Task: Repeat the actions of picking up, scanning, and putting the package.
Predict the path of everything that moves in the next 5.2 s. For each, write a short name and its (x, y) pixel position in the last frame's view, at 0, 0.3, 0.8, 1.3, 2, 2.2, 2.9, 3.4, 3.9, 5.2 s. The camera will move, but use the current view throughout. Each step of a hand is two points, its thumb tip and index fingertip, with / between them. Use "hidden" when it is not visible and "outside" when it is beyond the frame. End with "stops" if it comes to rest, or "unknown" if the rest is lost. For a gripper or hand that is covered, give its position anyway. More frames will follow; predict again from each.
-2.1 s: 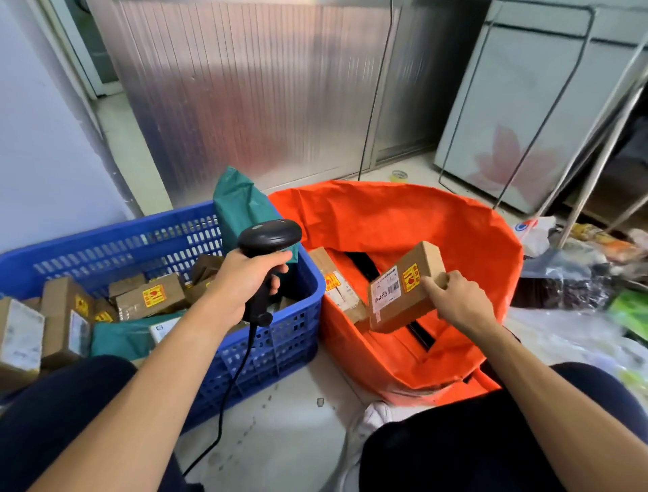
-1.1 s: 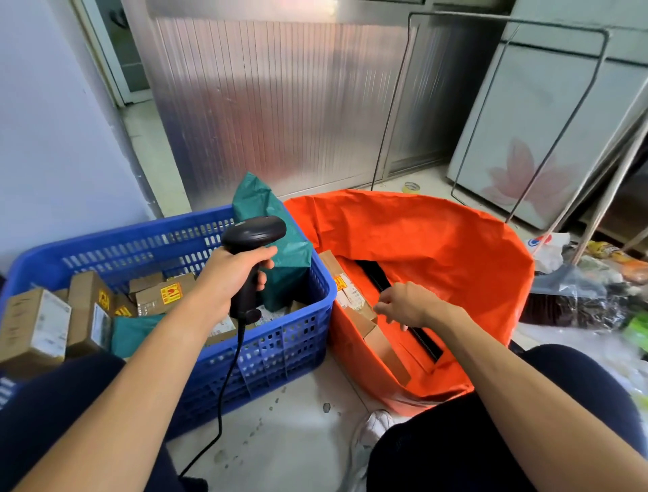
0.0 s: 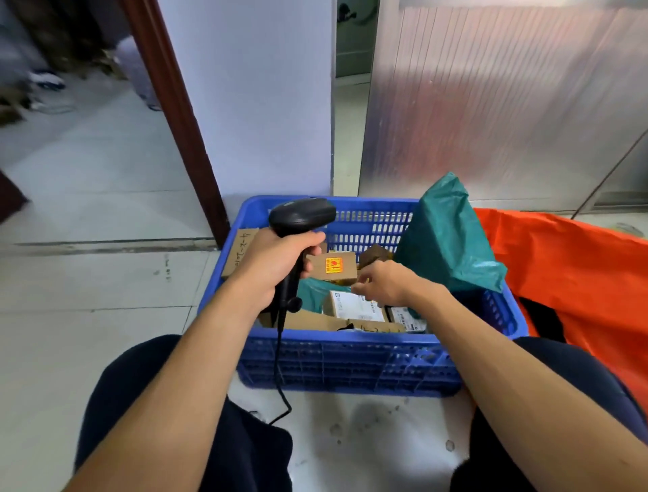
black barcode scanner: (297, 238) (277, 229) (273, 225) (270, 228) (271, 227) (272, 229) (266, 216) (282, 217) (288, 219) (314, 225)
cardboard box with white label and handwriting: (309, 322) (309, 322) (302, 326) (310, 327) (323, 324) (321, 320) (372, 228) (355, 254) (357, 257) (391, 224)
left hand: (320, 236)/(319, 240) (303, 226)/(301, 230) (297, 222)/(297, 226) (294, 222)/(295, 227) (294, 224)/(294, 228) (293, 225)/(294, 230) (287, 210)/(287, 213) (303, 207)/(304, 214) (320, 213)/(318, 219) (342, 216)/(337, 222)
right hand: (349, 285)/(361, 293) (324, 309)/(328, 305) (293, 319)/(311, 321) (287, 302)/(317, 316) (309, 303)/(328, 315) (325, 309)/(335, 305) (410, 211)/(387, 233) (396, 215)/(372, 241) (399, 210)/(368, 237) (380, 225)/(404, 219)

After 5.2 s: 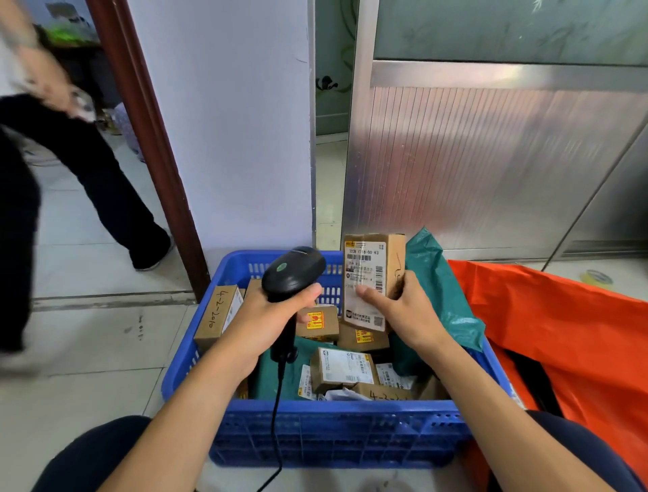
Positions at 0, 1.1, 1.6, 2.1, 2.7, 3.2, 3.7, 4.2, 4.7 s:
black barcode scanner: (291, 291) (298, 301) (295, 300) (318, 291) (440, 327) (490, 357) (482, 353) (471, 346) (459, 339)
cardboard box with white label and handwriting: (373, 281) (383, 273) (382, 274) (432, 273) outside outside outside outside outside
left hand: (318, 283)/(315, 287) (330, 295)/(327, 298) (327, 293)/(324, 295) (351, 284)/(346, 289) (478, 332)/(467, 335) (526, 370)/(516, 373) (522, 364)/(509, 365) (509, 358)/(497, 358) (494, 349)/(482, 350)
right hand: (358, 288)/(382, 281) (368, 281)/(396, 271) (368, 283)/(396, 274) (420, 277)/(443, 269) (637, 390)/outside outside outside outside/(643, 487) (603, 467)/(634, 461)

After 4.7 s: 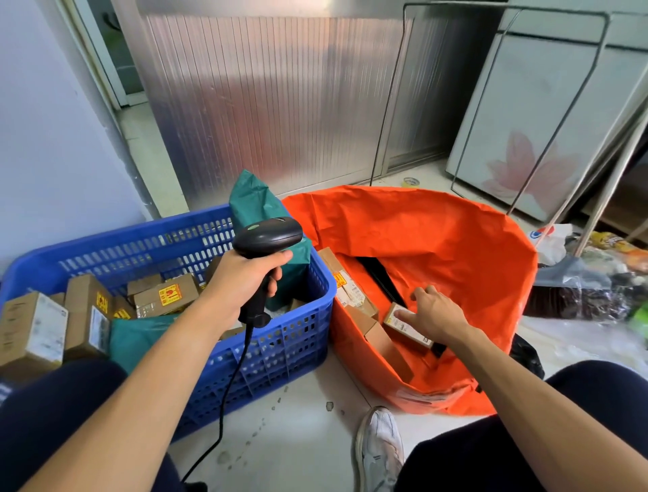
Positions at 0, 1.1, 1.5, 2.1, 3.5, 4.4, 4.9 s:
black barcode scanner: (264, 257) (37, 284) (10, 295) (13, 287) (66, 297) (23, 302) (81, 308)
cardboard box with white label and yellow sticker: (198, 327) (198, 327) (182, 333) (196, 334) (138, 321) (135, 280) (183, 264)
left hand: (291, 254)/(287, 259) (74, 269)/(73, 279) (48, 280)/(50, 288) (51, 273)/(52, 282) (125, 299)/(107, 290) (59, 269)/(70, 286) (114, 282)/(118, 283)
right hand: (395, 309)/(414, 297) (190, 311)/(208, 305) (176, 335)/(179, 313) (178, 356)/(172, 317) (103, 327)/(131, 249) (182, 266)/(192, 266) (222, 218)/(208, 237)

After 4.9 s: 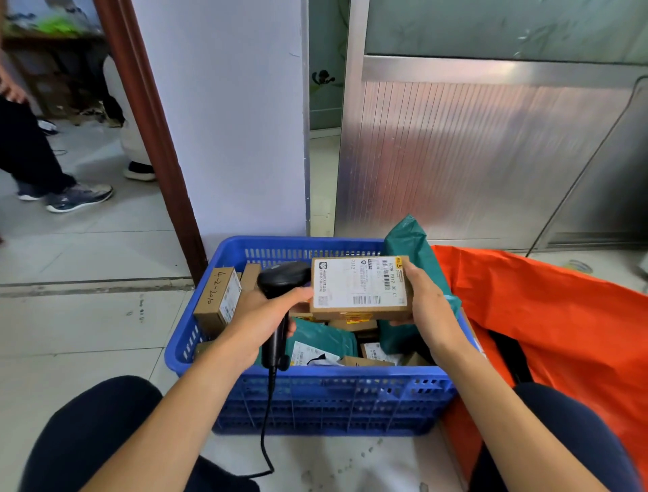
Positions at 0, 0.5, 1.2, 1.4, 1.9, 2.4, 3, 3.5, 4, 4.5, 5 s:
black barcode scanner: (281, 297) (292, 312) (311, 322) (316, 323) (315, 307) (315, 308) (317, 311) (317, 312) (332, 297) (395, 299) (429, 331)
cardboard box with white label and yellow sticker: (359, 288) (365, 273) (380, 267) (384, 266) (400, 281) (392, 288) (390, 289) (390, 290) (398, 285) (483, 303) (580, 394)
left hand: (310, 286)/(306, 286) (324, 299)/(325, 296) (344, 317)/(344, 313) (349, 323)/(347, 319) (341, 306)/(341, 304) (346, 307)/(340, 313) (348, 311)/(342, 315) (348, 311)/(343, 313) (364, 295)/(356, 304) (428, 303)/(421, 308) (462, 344)/(447, 348)
right hand: (408, 259)/(383, 271) (387, 268)/(400, 247) (379, 275)/(399, 260) (381, 273)/(392, 264) (392, 276)/(416, 278) (382, 288)/(409, 284) (381, 289)/(408, 283) (380, 289)/(406, 283) (387, 285)/(415, 275) (471, 303)/(501, 296) (575, 393)/(611, 392)

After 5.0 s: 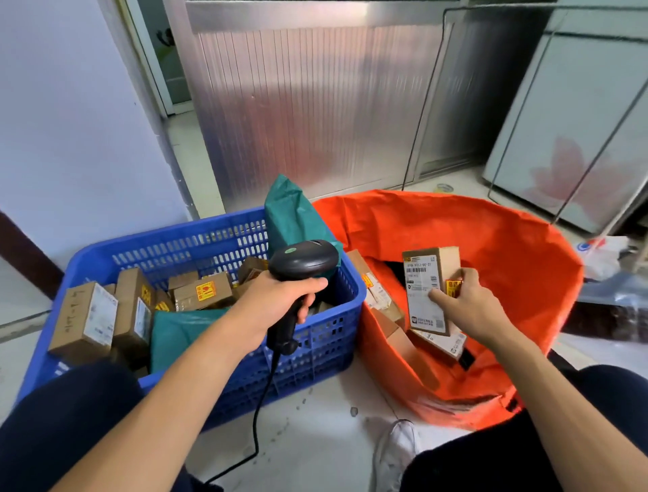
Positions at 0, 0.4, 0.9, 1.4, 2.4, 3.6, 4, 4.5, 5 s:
black barcode scanner: (298, 281) (317, 285) (330, 286) (311, 285) (111, 270) (101, 298) (133, 286) (137, 287) (129, 283)
cardboard box with white label and yellow sticker: (432, 290) (438, 333) (434, 341) (435, 335) hidden hidden hidden hidden hidden
long gray plastic mailer: hidden hidden hidden hidden (211, 347) (229, 320) (176, 279) (181, 276) (167, 290)
left hand: (327, 283)/(318, 290) (344, 288)/(331, 300) (356, 291)/(344, 303) (337, 288)/(328, 299) (147, 262)/(143, 269) (129, 285)/(133, 292) (158, 285)/(153, 283) (159, 298)/(157, 296) (141, 295)/(139, 287)
right hand: (429, 291)/(453, 281) (433, 339)/(456, 326) (426, 345)/(449, 327) (430, 334)/(449, 322) (245, 277)/(256, 269) (214, 292)/(218, 299) (223, 228)/(221, 235) (230, 220)/(218, 226) (227, 212)/(208, 252)

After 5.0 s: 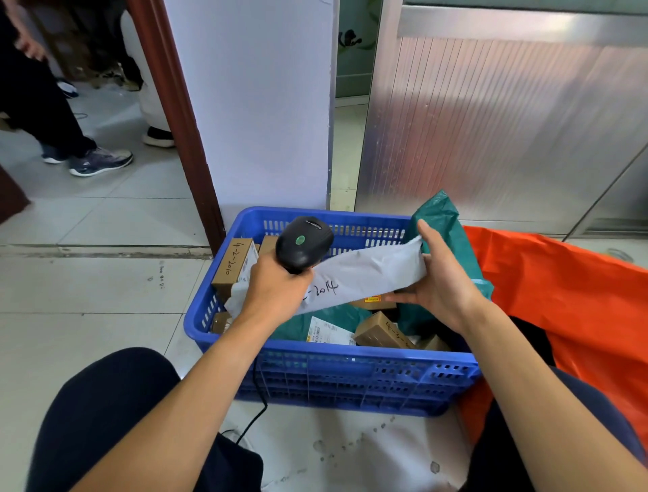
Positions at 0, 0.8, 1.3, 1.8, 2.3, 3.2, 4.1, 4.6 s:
black barcode scanner: (301, 257) (319, 262) (287, 258) (301, 260) (287, 258) (317, 274) (318, 276) (328, 271)
long gray plastic mailer: (339, 278) (357, 298) (339, 281) (348, 299) (347, 288) (397, 244) (400, 244) (408, 249)
left hand: (306, 271)/(307, 264) (319, 279)/(318, 278) (310, 260)/(306, 267) (320, 273)/(317, 270) (313, 261)/(307, 262) (348, 274)/(340, 282) (351, 276)/(345, 285) (359, 270)/(349, 280)
right hand: (414, 221)/(375, 253) (339, 286)/(346, 308) (350, 299)/(337, 281) (343, 290)/(329, 288) (342, 290)/(333, 282) (387, 252)/(381, 244) (390, 251)/(384, 243) (399, 251)/(392, 243)

